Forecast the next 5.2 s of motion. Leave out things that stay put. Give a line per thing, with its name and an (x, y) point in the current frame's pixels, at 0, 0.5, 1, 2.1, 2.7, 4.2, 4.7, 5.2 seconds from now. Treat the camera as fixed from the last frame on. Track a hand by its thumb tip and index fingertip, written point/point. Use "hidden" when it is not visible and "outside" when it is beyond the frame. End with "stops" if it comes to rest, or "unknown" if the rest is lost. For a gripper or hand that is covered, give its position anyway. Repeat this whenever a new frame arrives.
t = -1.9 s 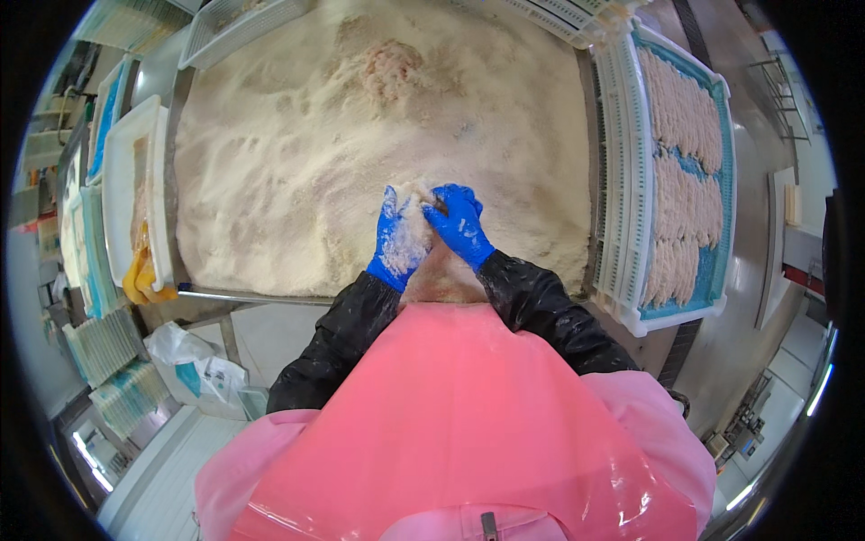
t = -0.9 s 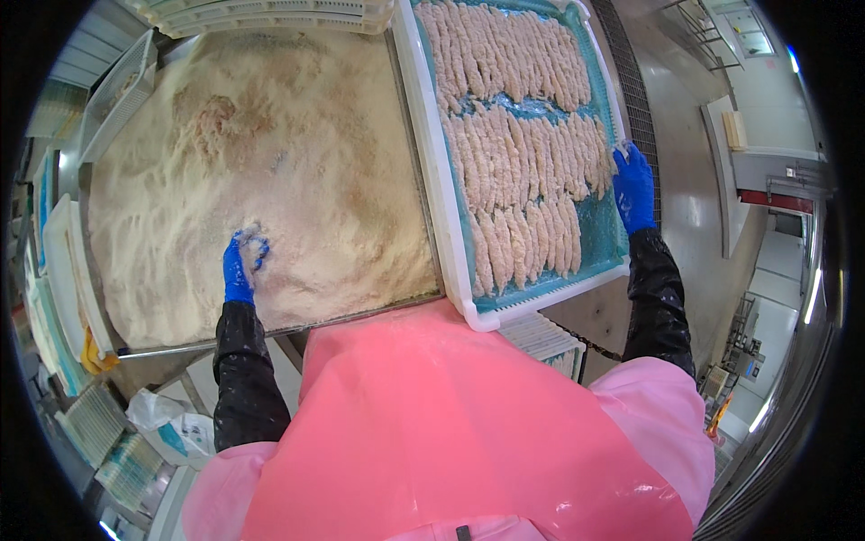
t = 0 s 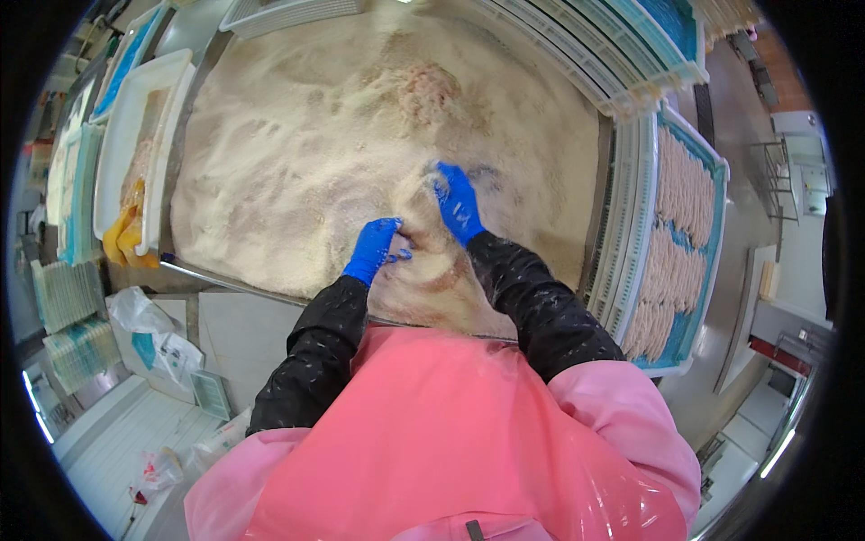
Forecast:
breaded chicken strip: hidden hidden hidden (418, 223) (396, 236) (469, 231) (643, 334) (666, 328)
left hand: (398, 223)/(406, 224) (407, 220)/(407, 231) (413, 220)/(412, 231) (411, 204)/(431, 196) (397, 219)/(404, 207) (447, 227)/(467, 205) (497, 254)/(504, 232) (497, 265)/(498, 241)
right hand: (438, 179)/(441, 161) (456, 71)/(463, 71) (466, 72)/(458, 76) (418, 214)/(427, 192) (468, 120)/(470, 117) (467, 255)/(476, 236) (650, 341)/(645, 326) (667, 337)/(674, 320)

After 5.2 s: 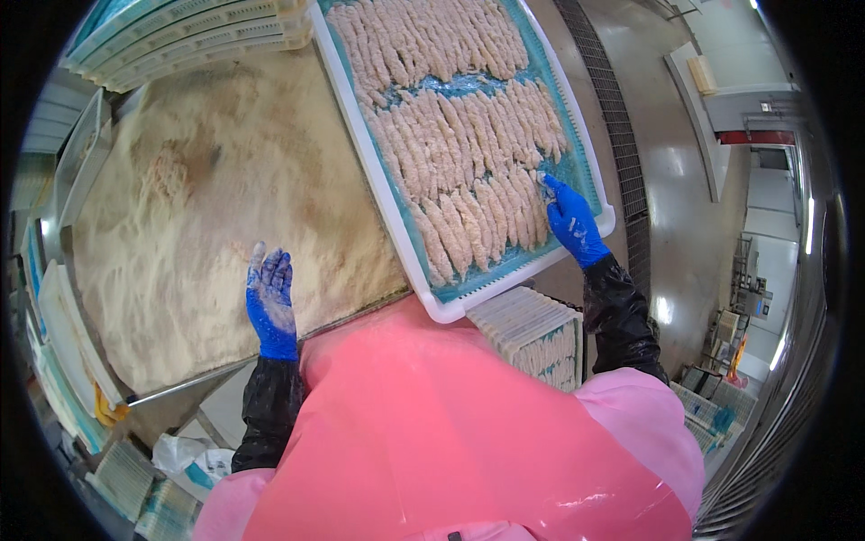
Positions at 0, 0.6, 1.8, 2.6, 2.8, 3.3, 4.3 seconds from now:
breaded chicken strip: hidden (240, 266) (250, 263) (546, 43) (511, 7) (548, 65) hidden
left hand: (253, 277)/(260, 249) (217, 280)/(199, 270) (233, 250)/(258, 242) (232, 252)/(258, 249) (230, 252)/(256, 250) (229, 252)/(254, 253) (252, 252)/(265, 248)
right hand: (553, 201)/(547, 177) (283, 256)/(269, 234) (274, 255)/(276, 233) (548, 49)/(546, 53) (525, 16)/(528, 11) (558, 70)/(559, 60) (320, 37)/(312, 28)

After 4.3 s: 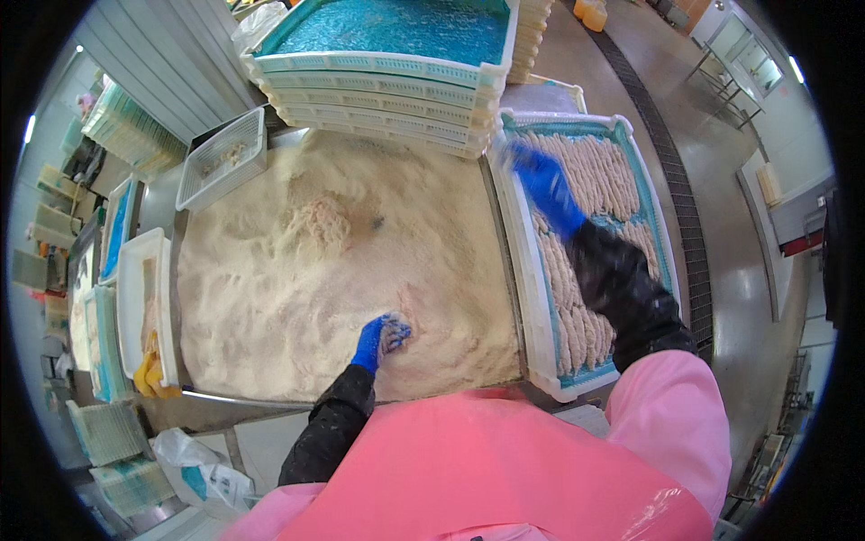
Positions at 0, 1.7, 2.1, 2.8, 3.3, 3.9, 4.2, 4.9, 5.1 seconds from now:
white plastic tray with blue liner: (385, 34) (601, 206) (618, 236) (616, 227) (600, 254) stops
breaded chicken strip: (407, 303) (407, 303) (407, 303) (407, 303) (407, 303) (412, 312) (497, 324) (564, 327) (563, 327)
left hand: (386, 318)/(397, 317) (397, 326)/(408, 325) (395, 325)/(407, 324) (404, 321)/(415, 324) (367, 321)/(376, 315) (359, 316)/(368, 317) (352, 318)/(361, 318) (343, 314)/(349, 316) (344, 316)/(351, 317)
right hand: (515, 167)/(508, 157) (670, 403)/(677, 377) (645, 405)/(653, 387) (630, 378)/(624, 371) (619, 379)/(635, 371) (418, 317)/(419, 316) (526, 343)/(508, 343) (576, 315)/(569, 305) (582, 343)/(580, 342)

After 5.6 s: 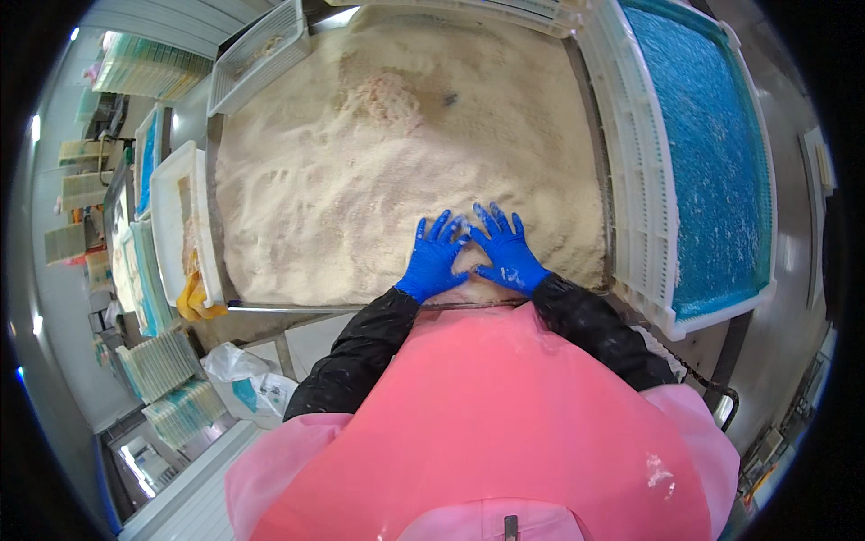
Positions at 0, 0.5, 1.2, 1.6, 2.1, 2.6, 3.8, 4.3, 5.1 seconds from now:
breaded chicken strip: hidden hidden (422, 169) (449, 231) (447, 225) (444, 229) (456, 209) (695, 37) (645, 54)
left hand: (467, 268)/(470, 234) (407, 217)/(406, 202) (400, 218)/(398, 200) (422, 203)/(426, 179) (383, 207)/(364, 184) (426, 212)/(441, 199) (441, 219)/(470, 227) (420, 206)/(446, 222) (416, 203)/(443, 223)
right hand: (493, 245)/(475, 223) (434, 112)/(444, 108) (440, 199)/(444, 194) (475, 268)/(481, 260) (495, 243)/(494, 230) (478, 207)/(481, 174) (488, 226)/(479, 226) (706, 42)/(698, 37) (645, 51)/(642, 53)

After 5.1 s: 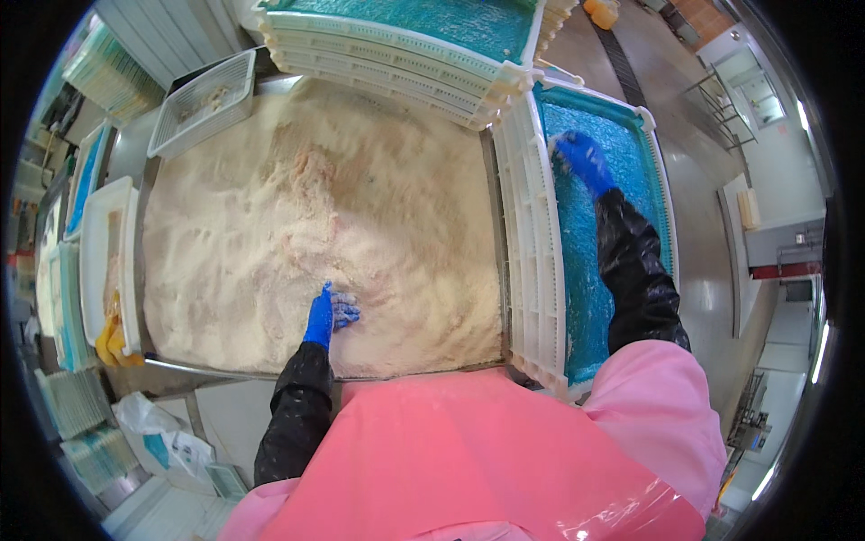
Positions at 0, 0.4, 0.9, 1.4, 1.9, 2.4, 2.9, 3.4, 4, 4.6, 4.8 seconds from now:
breaded chicken strip: (556, 146) (550, 162) (556, 169) (553, 146) (533, 143) hidden hidden hidden hidden hidden hidden
breaded chicken strip: hidden hidden hidden hidden hidden hidden hidden (365, 265) (376, 306) (404, 310) (509, 320)
left hand: (327, 280)/(351, 300) (326, 280)/(349, 299) (317, 276)/(337, 296) (314, 276)/(333, 295) (316, 278)/(332, 291) (344, 295)/(352, 296) (309, 304)/(308, 294) (338, 306)/(344, 291) (365, 289)/(377, 280) (360, 300)/(377, 295) (348, 290)/(370, 294)
right hand: (555, 144)/(553, 145) (556, 194)/(560, 195) (565, 165)/(569, 166) (558, 186)/(558, 184) (549, 152)/(546, 149) (395, 188)/(381, 179) (349, 221)/(356, 218) (379, 296)/(384, 293) (375, 291)/(383, 265) (414, 305)/(406, 307) (528, 324)/(513, 319)

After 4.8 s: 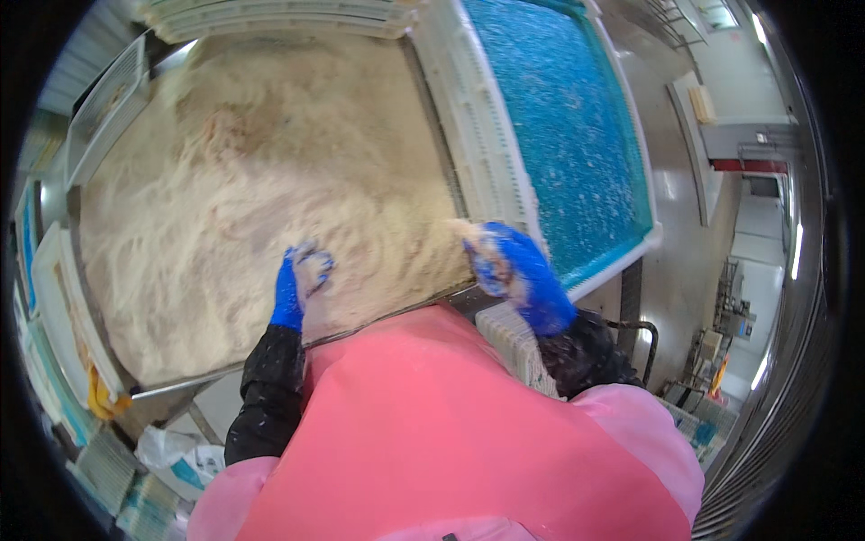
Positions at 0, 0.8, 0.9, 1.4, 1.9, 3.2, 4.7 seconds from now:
breaded chicken strip: (472, 237) (539, 211) (539, 211) hidden hidden hidden hidden
breaded chicken strip: hidden hidden hidden (277, 231) (280, 250) (226, 271) (222, 272)
left hand: (290, 246)/(316, 243) (298, 261)/(303, 253) (287, 270)/(289, 259) (273, 282)/(277, 264) (273, 287)/(275, 270) (228, 271)/(229, 255) (190, 262)/(200, 230)
right hand: (494, 238)/(476, 234) (559, 232)/(555, 218) (548, 238)/(543, 219) (277, 243)/(271, 218) (295, 263)/(298, 247) (288, 220)/(274, 211) (241, 270)/(239, 253)

